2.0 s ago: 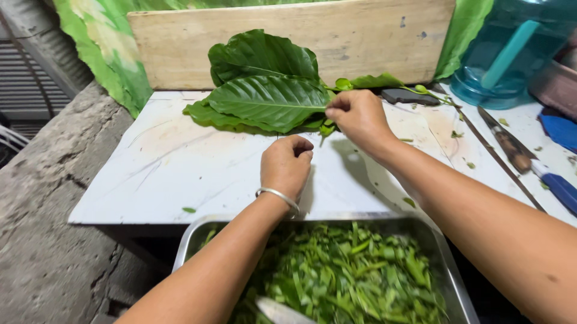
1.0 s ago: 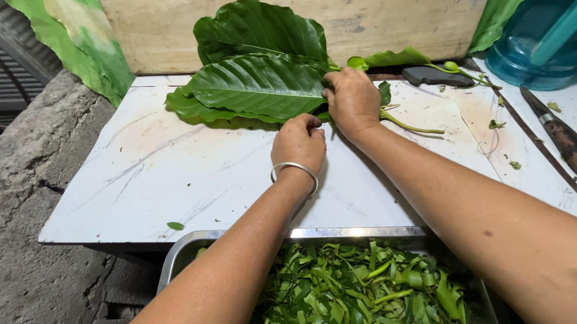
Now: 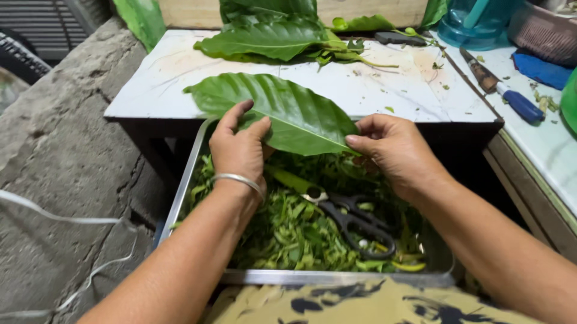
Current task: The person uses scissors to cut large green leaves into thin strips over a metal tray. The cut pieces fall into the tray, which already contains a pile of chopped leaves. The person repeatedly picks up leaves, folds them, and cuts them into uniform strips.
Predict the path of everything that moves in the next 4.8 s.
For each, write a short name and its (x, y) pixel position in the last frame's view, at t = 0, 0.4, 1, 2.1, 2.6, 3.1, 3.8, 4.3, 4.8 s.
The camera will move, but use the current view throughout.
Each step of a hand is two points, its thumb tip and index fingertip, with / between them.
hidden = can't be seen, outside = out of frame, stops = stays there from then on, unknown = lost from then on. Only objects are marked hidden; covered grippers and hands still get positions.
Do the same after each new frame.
large green leaf with stem: (275, 115) (288, 95) (268, 81) (263, 99) (286, 100) (282, 115) (276, 125) (266, 146) (267, 136)
black-handled scissors: (334, 209) (334, 209) (334, 209) (369, 145) (368, 154) (355, 152) (336, 139) (325, 131) (329, 136)
green leaf tip piece: hidden hidden hidden hidden hidden hidden hidden (297, 90) (317, 73)
left hand: (268, 119)/(254, 99) (232, 99)/(190, 87) (283, 93)/(309, 79) (265, 117)/(263, 110) (279, 120)/(278, 117) (281, 131)/(278, 126) (285, 141)/(279, 128) (285, 147)/(285, 143) (272, 117)/(271, 112)
right hand: (347, 138)/(349, 137) (370, 112)/(368, 112) (346, 142)/(346, 135) (403, 139)/(392, 176) (385, 163)/(381, 165) (372, 158)/(367, 169) (348, 142)/(347, 150) (332, 136)/(334, 138) (345, 162)/(350, 135)

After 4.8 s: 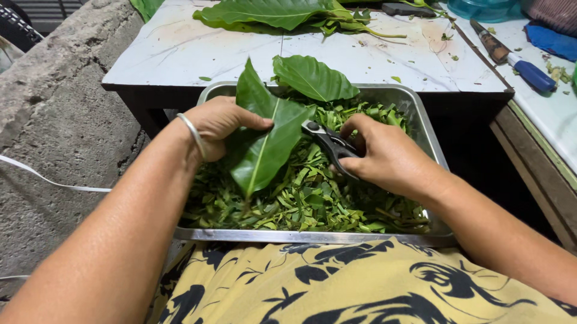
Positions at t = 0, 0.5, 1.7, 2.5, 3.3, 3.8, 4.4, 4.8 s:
large green leaf with stem: (267, 140) (294, 143) (282, 137) (264, 144) (248, 156) stops
black-handled scissors: (328, 140) (349, 184) (349, 184) (324, 147) (359, 146) (352, 148) (350, 154) (345, 155)
green leaf tip piece: (315, 78) (315, 78) (307, 66) (311, 81) stops
left hand: (272, 121)/(271, 117) (305, 123)/(301, 116) (294, 141)/(296, 131) (274, 146)/(282, 141) (256, 157)/(267, 147) (255, 162)/(266, 152) stops
right hand: (344, 165)/(349, 139) (313, 128)/(313, 128) (337, 105)/(341, 85) (341, 180)/(346, 149) (398, 144)/(376, 169) (382, 153)/(380, 171) (373, 160)/(366, 170) (375, 157)/(369, 177)

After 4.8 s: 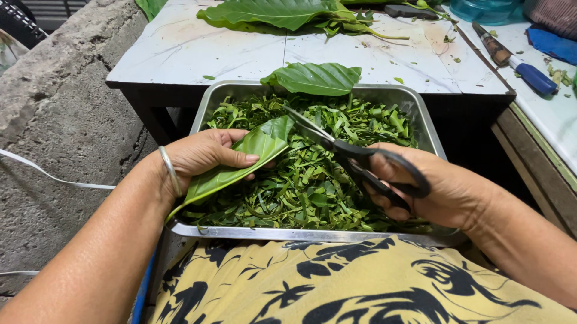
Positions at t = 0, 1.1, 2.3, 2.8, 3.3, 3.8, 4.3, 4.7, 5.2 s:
large green leaf with stem: (248, 155) (244, 159) (243, 159) (245, 158) (243, 160) stops
black-handled scissors: (347, 152) (335, 164) (345, 158) (335, 164) (335, 164) (335, 164) (334, 166) (329, 166) (325, 161)
right hand: (377, 155)/(370, 174) (356, 175)/(350, 176) (367, 162)/(369, 202) (349, 174)/(363, 199) (348, 170)/(363, 204) (349, 169)/(363, 206) (345, 172)/(362, 207) (336, 184)/(354, 198) (334, 182)/(349, 193)

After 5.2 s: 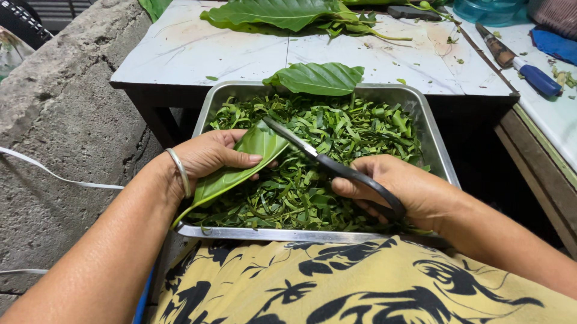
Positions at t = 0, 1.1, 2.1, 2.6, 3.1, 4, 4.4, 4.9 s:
large green leaf with stem: (242, 162) (242, 160) (259, 164) (302, 159) (321, 137) (300, 139) (312, 136) (317, 132)
black-handled scissors: (327, 162) (334, 171) (339, 148) (355, 164) (358, 175) stops
left hand: (259, 160)/(272, 146) (262, 152)/(269, 146) (281, 159)/(289, 152) (322, 159)/(326, 151) (312, 152)/(315, 147) (290, 147)/(296, 136) (306, 151)/(301, 135) (312, 156)/(304, 139)
right hand: (336, 183)/(351, 194) (343, 191)/(359, 202) (338, 175)/(371, 179) (352, 144)/(375, 138) (341, 128)/(345, 132) (336, 139)/(331, 117) (333, 137)/(332, 137) (336, 134)/(335, 135)

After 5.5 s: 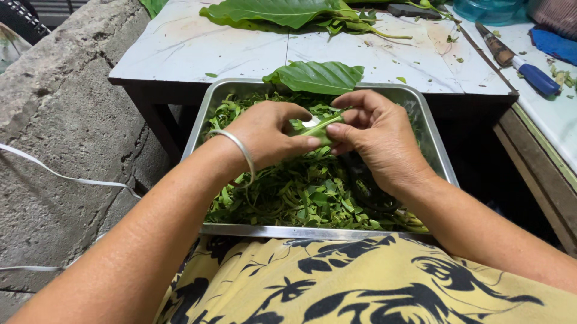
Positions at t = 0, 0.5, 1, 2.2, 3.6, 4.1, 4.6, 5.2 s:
large green leaf with stem: (316, 131) (320, 128) (291, 126) (257, 115) (252, 169) (252, 167) (249, 169) (254, 163)
black-handled scissors: (352, 166) (352, 166) (349, 152) (359, 137) (341, 168) (341, 168) (337, 170) (347, 162)
left hand: (311, 146)/(304, 124) (322, 141)/(315, 134) (291, 131)/(299, 124) (261, 109)/(272, 89) (276, 154)/(286, 139) (272, 147)/(280, 135) (272, 150)/(281, 138) (272, 145)/(280, 131)
right hand: (332, 125)/(332, 107) (333, 120)/(334, 117) (367, 183)/(379, 157) (367, 154)/(370, 153) (342, 187)/(351, 180) (343, 184)/(350, 183) (343, 194)/(348, 183) (357, 174)/(354, 183)

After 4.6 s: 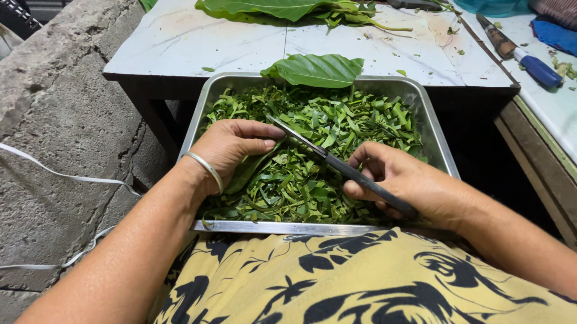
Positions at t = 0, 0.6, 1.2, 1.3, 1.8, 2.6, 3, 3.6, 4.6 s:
black-handled scissors: (339, 165) (348, 157) (349, 163) (351, 164) (344, 167) (344, 166) (350, 162) (346, 168) (347, 163)
right hand: (344, 189)/(349, 178) (358, 169)/(355, 178) (355, 178)/(359, 174) (356, 185)/(358, 175) (345, 183)/(356, 180) (348, 185)/(350, 181) (355, 176)/(359, 182) (354, 191)/(355, 182) (352, 183)/(357, 173)

